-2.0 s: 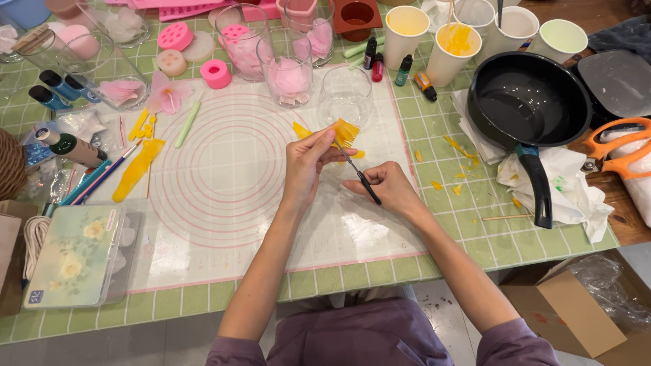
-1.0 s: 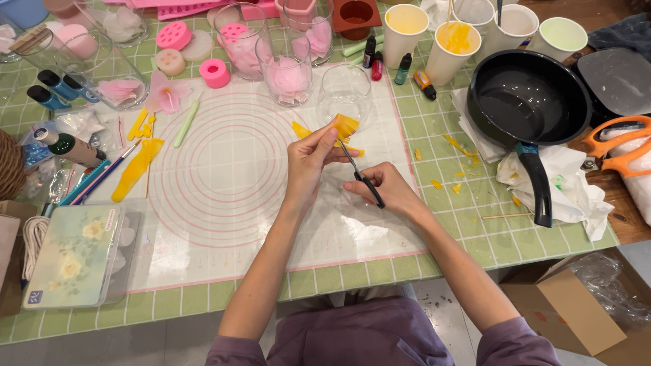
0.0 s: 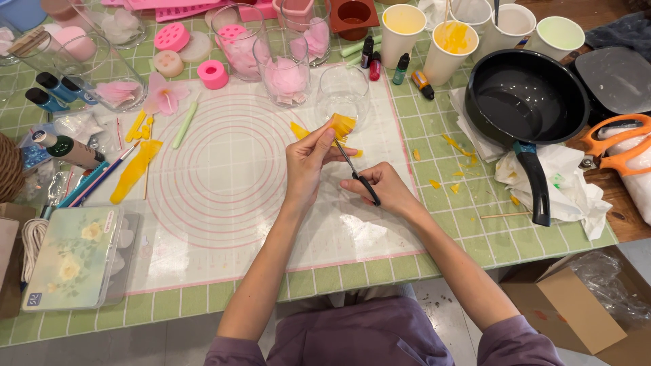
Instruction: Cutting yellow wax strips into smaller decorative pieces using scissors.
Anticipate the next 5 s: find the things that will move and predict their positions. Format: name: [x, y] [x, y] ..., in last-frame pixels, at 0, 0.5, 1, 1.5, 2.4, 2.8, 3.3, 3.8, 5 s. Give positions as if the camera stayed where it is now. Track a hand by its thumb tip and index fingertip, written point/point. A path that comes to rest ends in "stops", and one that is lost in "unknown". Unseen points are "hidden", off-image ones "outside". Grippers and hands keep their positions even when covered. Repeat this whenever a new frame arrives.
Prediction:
small black-handled scissors: [356, 174] [356, 173] [355, 176] [394, 151] [371, 160] [371, 160] [361, 161] [369, 146] [383, 147]
wide fringed yellow wax strip: [342, 125] [342, 126] [341, 129] [304, 140] [320, 181] [320, 186] [310, 217] [153, 157] [132, 151]
left hand: [329, 131]/[338, 116] [327, 130]/[337, 116] [326, 131]/[337, 120] [280, 126]/[292, 128] [292, 143]/[298, 145] [290, 173]/[290, 162] [302, 204]/[305, 204] [152, 139]/[156, 140] [125, 152]/[120, 148]
right hand: [343, 184]/[366, 200] [343, 185]/[368, 200] [343, 187]/[366, 200] [366, 166]/[368, 171] [349, 188]/[342, 168] [351, 184]/[345, 168] [341, 189]/[333, 176] [346, 165]/[341, 158] [359, 164]/[353, 161]

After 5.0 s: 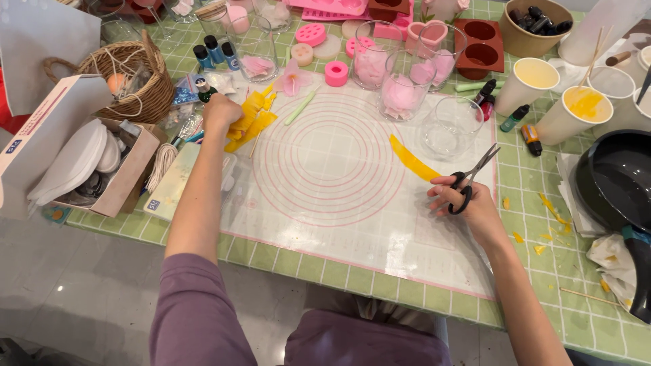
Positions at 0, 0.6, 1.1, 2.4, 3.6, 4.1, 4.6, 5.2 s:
small black-handled scissors: [470, 179] [507, 177] [503, 173] [502, 172] [581, 190] [562, 182] [522, 238] [557, 240]
curved smooth yellow wax strip: [412, 162] [412, 162] [406, 139] [486, 144] [567, 143] [543, 153] [535, 164] [568, 191]
left hand: [238, 114]/[234, 109] [281, 113]/[281, 109] [432, 185]/[433, 169] [414, 93]/[438, 118] [490, 160]/[476, 174] [504, 140]/[510, 167] [499, 166]/[500, 165] [536, 189]/[545, 197]
right hand: [441, 187]/[434, 183] [479, 179]/[474, 174] [477, 174]/[472, 171] [477, 170]/[463, 167] [539, 166]/[535, 168] [531, 169]/[527, 171] [533, 229]/[482, 239] [564, 231]/[525, 259]

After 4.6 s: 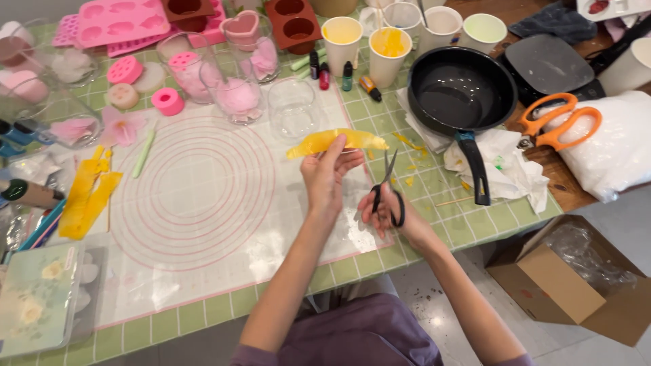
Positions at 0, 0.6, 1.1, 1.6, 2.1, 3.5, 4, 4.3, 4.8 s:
small black-handled scissors: [388, 189] [411, 178] [414, 182] [420, 183] [412, 189] [408, 159] [348, 127] [338, 134] [338, 143]
curved smooth yellow wax strip: [336, 139] [371, 147] [369, 147] [377, 153] [365, 169] [358, 131] [298, 138] [282, 141] [284, 148]
left hand: [341, 139]/[343, 136] [377, 145]/[389, 147] [378, 144]/[388, 147] [372, 151]/[377, 151] [374, 161]/[374, 172] [354, 123]/[355, 120] [302, 143]/[309, 139] [287, 144]/[292, 142] [289, 152]/[296, 147]
right hand: [390, 179]/[363, 205] [410, 170]/[399, 204] [403, 177]/[408, 208] [428, 172]/[414, 214] [406, 186]/[414, 221] [378, 171]/[370, 169] [319, 145]/[322, 159] [312, 141]/[315, 151] [314, 147]/[317, 157]

